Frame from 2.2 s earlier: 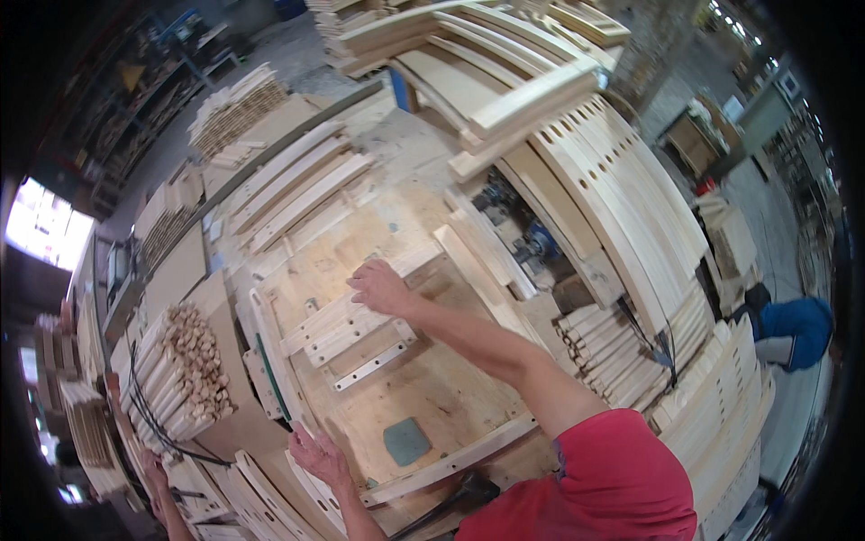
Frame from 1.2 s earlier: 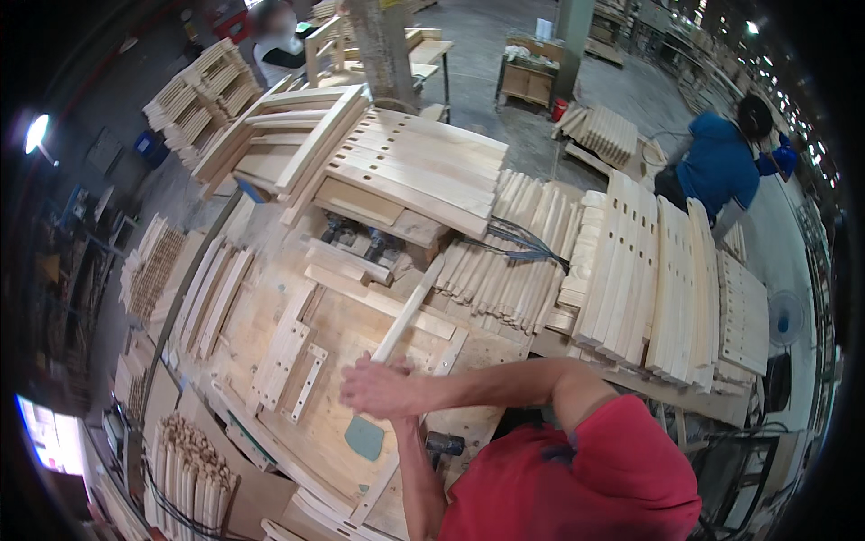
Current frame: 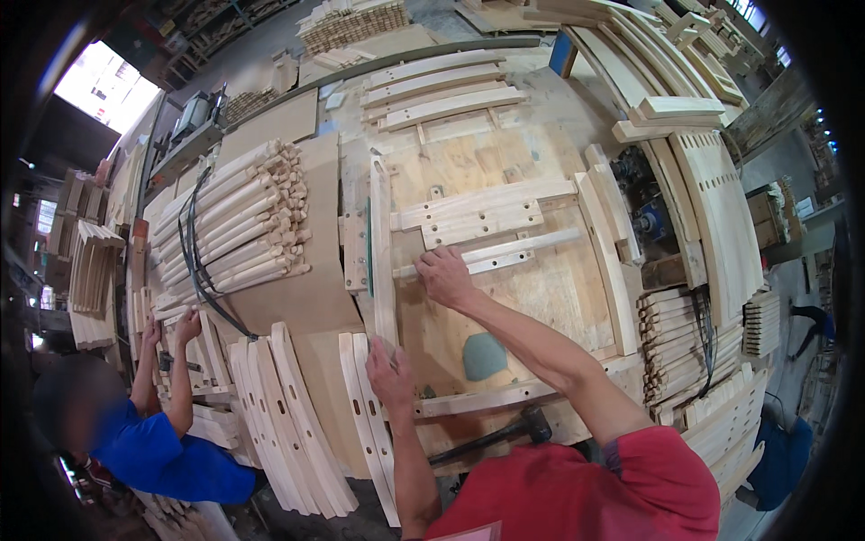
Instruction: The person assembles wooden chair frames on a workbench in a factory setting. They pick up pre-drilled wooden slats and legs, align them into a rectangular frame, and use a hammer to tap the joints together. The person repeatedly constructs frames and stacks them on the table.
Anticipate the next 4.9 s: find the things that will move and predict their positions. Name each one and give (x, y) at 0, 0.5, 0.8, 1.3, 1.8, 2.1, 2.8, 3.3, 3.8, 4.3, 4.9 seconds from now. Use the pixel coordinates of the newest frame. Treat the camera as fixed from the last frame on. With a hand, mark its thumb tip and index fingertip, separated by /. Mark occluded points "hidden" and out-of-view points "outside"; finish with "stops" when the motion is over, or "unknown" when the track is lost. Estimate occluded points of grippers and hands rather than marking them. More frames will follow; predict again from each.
curved wooden chair leg: (383, 264) (412, 244) stops
short wooden chair leg: (607, 261) (607, 261) (602, 249) (590, 246) (594, 250) (598, 251) (589, 249) (589, 248) (590, 252) (576, 255) (583, 250)
drilled wooden slat: (484, 203) (484, 203) (502, 199) (489, 196) (489, 206) (484, 202) stops
left hand: (399, 351)/(374, 336) (451, 242)/(432, 219) (495, 199)/(480, 187) (494, 194)/(477, 186) (501, 201)/(485, 194) (509, 198)/(492, 192) (546, 221)/(536, 198) (560, 246)/(552, 234) (559, 243)/(550, 230) (547, 225)/(540, 205) (491, 197)/(475, 191)
right hand: (421, 277)/(416, 262) (497, 279)/(509, 254) (597, 308)/(618, 291) (592, 304)/(607, 290) (598, 310)/(612, 296) (602, 309)/(615, 296) (595, 312)/(611, 295) (589, 310)/(606, 296) (586, 307)/(605, 291) (572, 306)/(592, 290) (583, 312)/(600, 296)

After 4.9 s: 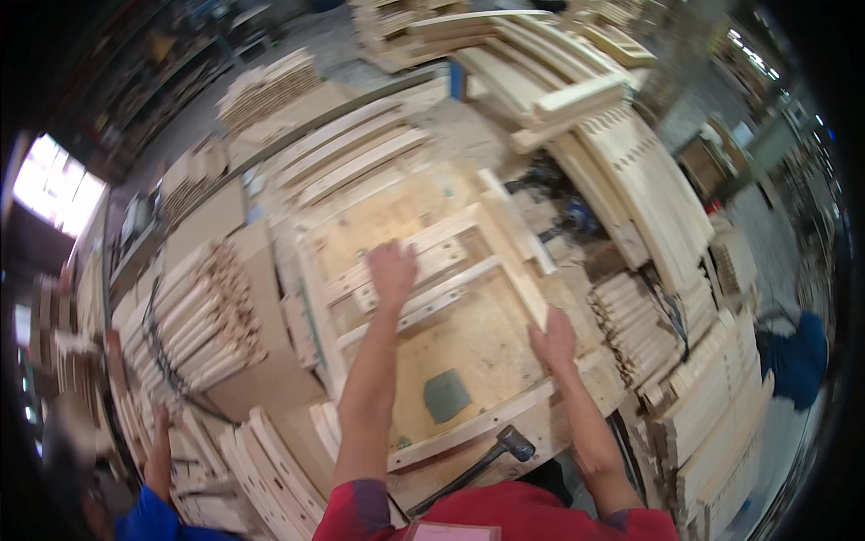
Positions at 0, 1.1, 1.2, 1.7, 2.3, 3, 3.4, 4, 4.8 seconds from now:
green square pad: (446, 395) (455, 377) (460, 395) (288, 281) hidden hidden hidden hidden hidden
left hand: (413, 245)/(398, 243) (468, 378)/(445, 351) (476, 397)/(458, 382) (292, 276)/(283, 278) (302, 267)/(296, 268) (301, 269)/(296, 272) (302, 273)/(300, 278) stops
right hand: (531, 326)/(545, 305) (533, 324)/(547, 304) (533, 323)/(546, 302) (533, 326)/(544, 303) (535, 328)/(546, 304) (406, 293)/(412, 252) (362, 285)/(373, 264) (364, 280)/(374, 260) (363, 279)/(375, 257)

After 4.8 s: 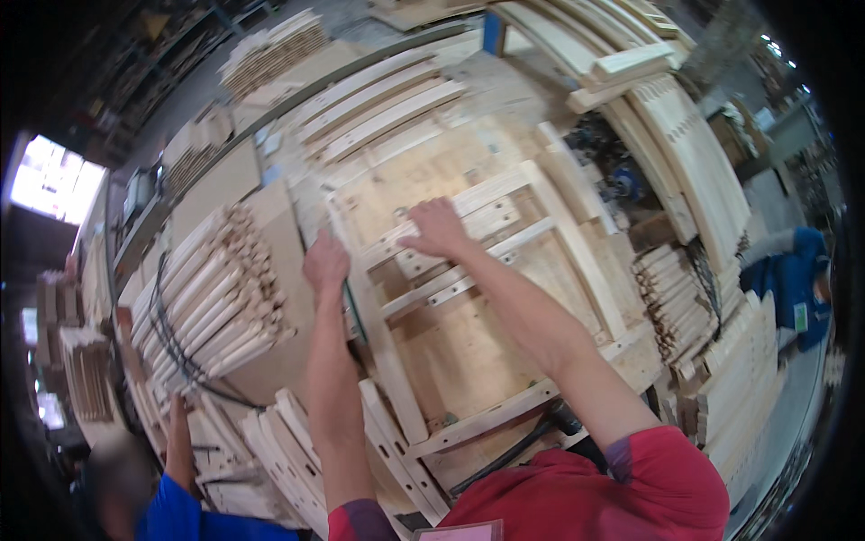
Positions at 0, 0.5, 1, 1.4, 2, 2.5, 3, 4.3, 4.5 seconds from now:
green square pad: hidden hidden (332, 240) (334, 276) (408, 374) (531, 340) stops
curved wooden chair leg: (373, 318) (373, 318) (373, 318) (373, 318) (373, 318) (362, 323) (351, 297) outside outside
short wooden chair leg: (576, 246) (576, 246) (576, 246) (576, 246) (576, 246) (576, 246) (566, 232) (626, 55) (626, 55)
drilled wooden slat: (446, 216) (442, 217) (443, 218) (446, 220) (441, 218) (441, 222) (444, 210) (634, 12) hidden
round wooden dowel: (468, 268) (468, 268) (468, 268) (468, 268) (468, 268) (468, 268) (458, 259) (615, 9) hidden
curved wooden chair leg: (399, 453) (399, 453) (399, 453) (399, 453) (399, 453) (399, 453) (399, 453) (399, 453) (415, 479)
left hand: (336, 238)/(329, 239) (332, 241)/(324, 245) (331, 240)/(321, 241) (333, 277)/(328, 275) (406, 354)/(369, 347) (402, 367)/(376, 368) (394, 359)/(355, 345) (427, 476)/(404, 471) (424, 517)/(400, 521)
right hand: (399, 243)/(411, 219) (397, 246)/(407, 221) (395, 243)/(407, 218) (401, 246)/(413, 222) (396, 246)/(406, 221) (456, 262)/(471, 218) (582, 302)/(595, 279) (629, 82)/(638, 73) (664, 189)/(663, 168)

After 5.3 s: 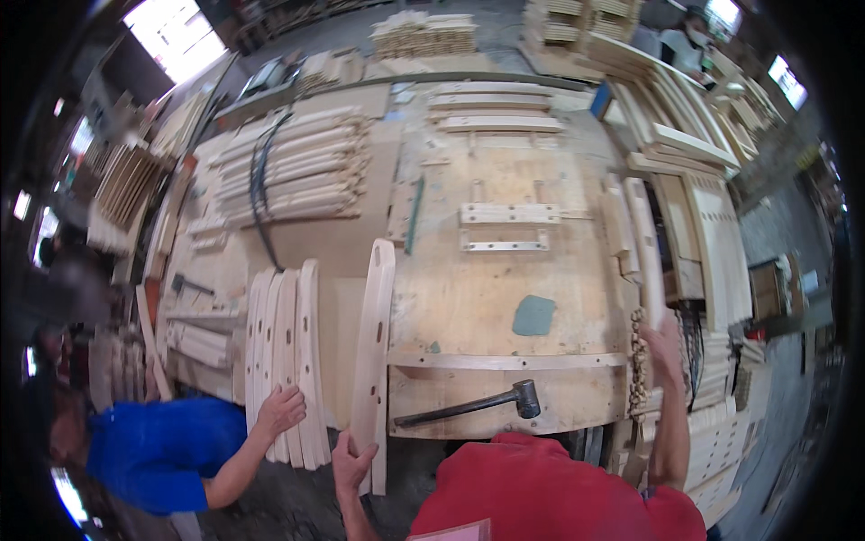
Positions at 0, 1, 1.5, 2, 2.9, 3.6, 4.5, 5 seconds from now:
curved wooden chair leg: (370, 362) (421, 245) (422, 239) stops
short wooden chair leg: (649, 257) (612, 259) stops
drilled wooden slat: (500, 123) (500, 123) (500, 123) (511, 130) (515, 184) (516, 198) (527, 204) (519, 197)
left hand: (378, 442)/(360, 421) (429, 289)/(409, 279) (425, 292)/(403, 280) (424, 303)/(400, 288) (426, 291)/(402, 271) (424, 295)/(400, 272) (539, 199)/(530, 193) (520, 224)/(514, 200)
right hand: (647, 321)/(649, 311) (605, 308)/(627, 290) (543, 146)/(539, 123) (524, 143)/(524, 130) (530, 197)/(525, 178) (523, 208)/(521, 199) (602, 308)/(624, 287) (635, 322)/(639, 309)

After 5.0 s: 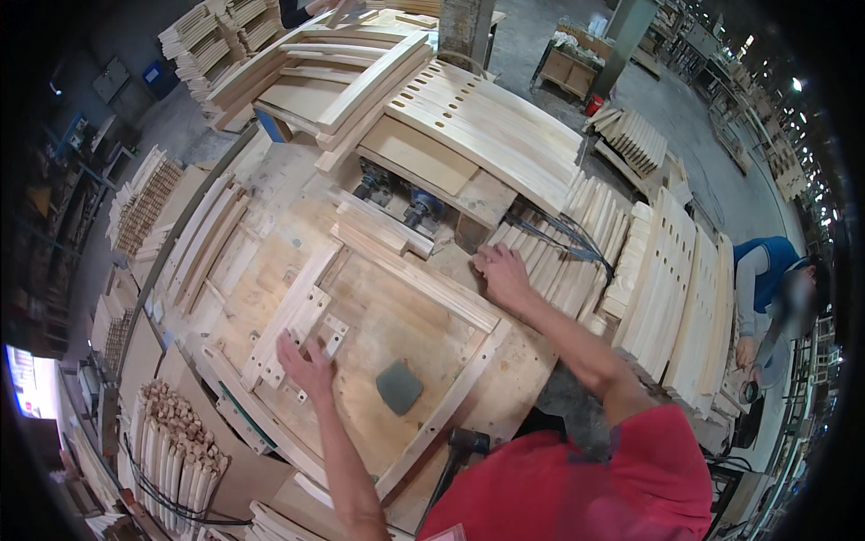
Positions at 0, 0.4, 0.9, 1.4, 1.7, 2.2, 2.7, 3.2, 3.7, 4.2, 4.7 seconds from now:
curved wooden chair leg: (273, 430) (273, 430) (273, 430) (273, 430) (280, 417) (281, 414) (277, 416) (262, 416) stops
round wooden dowel: hidden hidden (429, 338) (333, 326) (331, 333) (337, 336) (335, 342) (338, 336) (331, 336) (331, 336) (329, 345)
left hand: (311, 336)/(287, 324) (403, 403)/(391, 394) (400, 376)/(393, 369) (312, 415)/(310, 410) (326, 454)/(302, 460) (341, 457)/(311, 457) (340, 462)/(309, 462) (309, 449)/(278, 453) (297, 303)/(285, 298) (298, 303)/(287, 302) (374, 290)/(359, 277)
right hand: (485, 277)/(477, 263) (499, 269)/(494, 264) (391, 404)/(364, 399) (330, 350)/(314, 348) (328, 358)/(310, 353) (305, 399)/(292, 394) (303, 403)/(293, 402) (300, 407)/(289, 401) (454, 311)/(456, 271) (449, 316)/(450, 277) (449, 317)/(450, 280)

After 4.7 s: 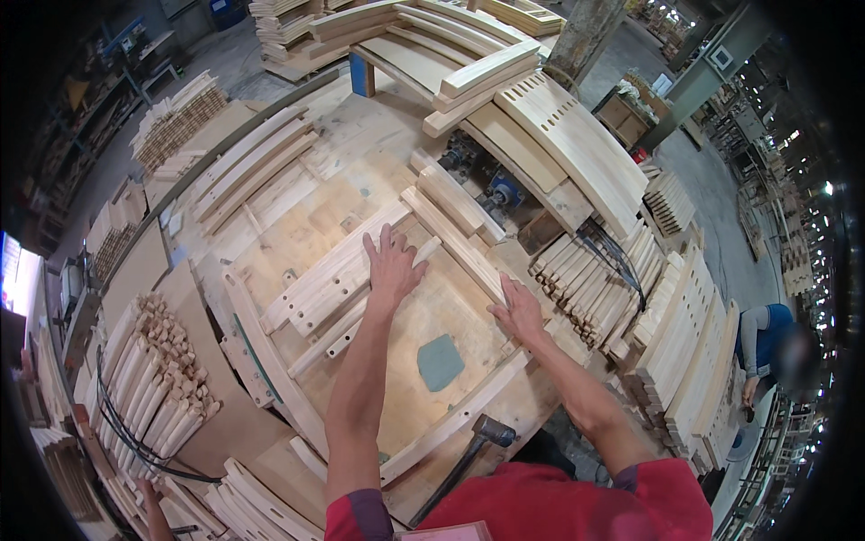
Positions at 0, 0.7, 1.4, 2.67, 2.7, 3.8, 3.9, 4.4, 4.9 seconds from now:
left hand: (425, 262)/(411, 246) (422, 265)/(410, 257) (340, 252)/(327, 257) (347, 245)/(337, 249) (347, 245)/(337, 250) (327, 258)/(318, 265) (325, 259)/(316, 266) (322, 262)/(315, 270) (448, 347)/(430, 332)
right hand: (491, 308)/(502, 271) (488, 310)/(498, 273) (479, 322)/(491, 286) (489, 309)/(501, 275) (489, 310)/(501, 275) (481, 311)/(490, 285) stops

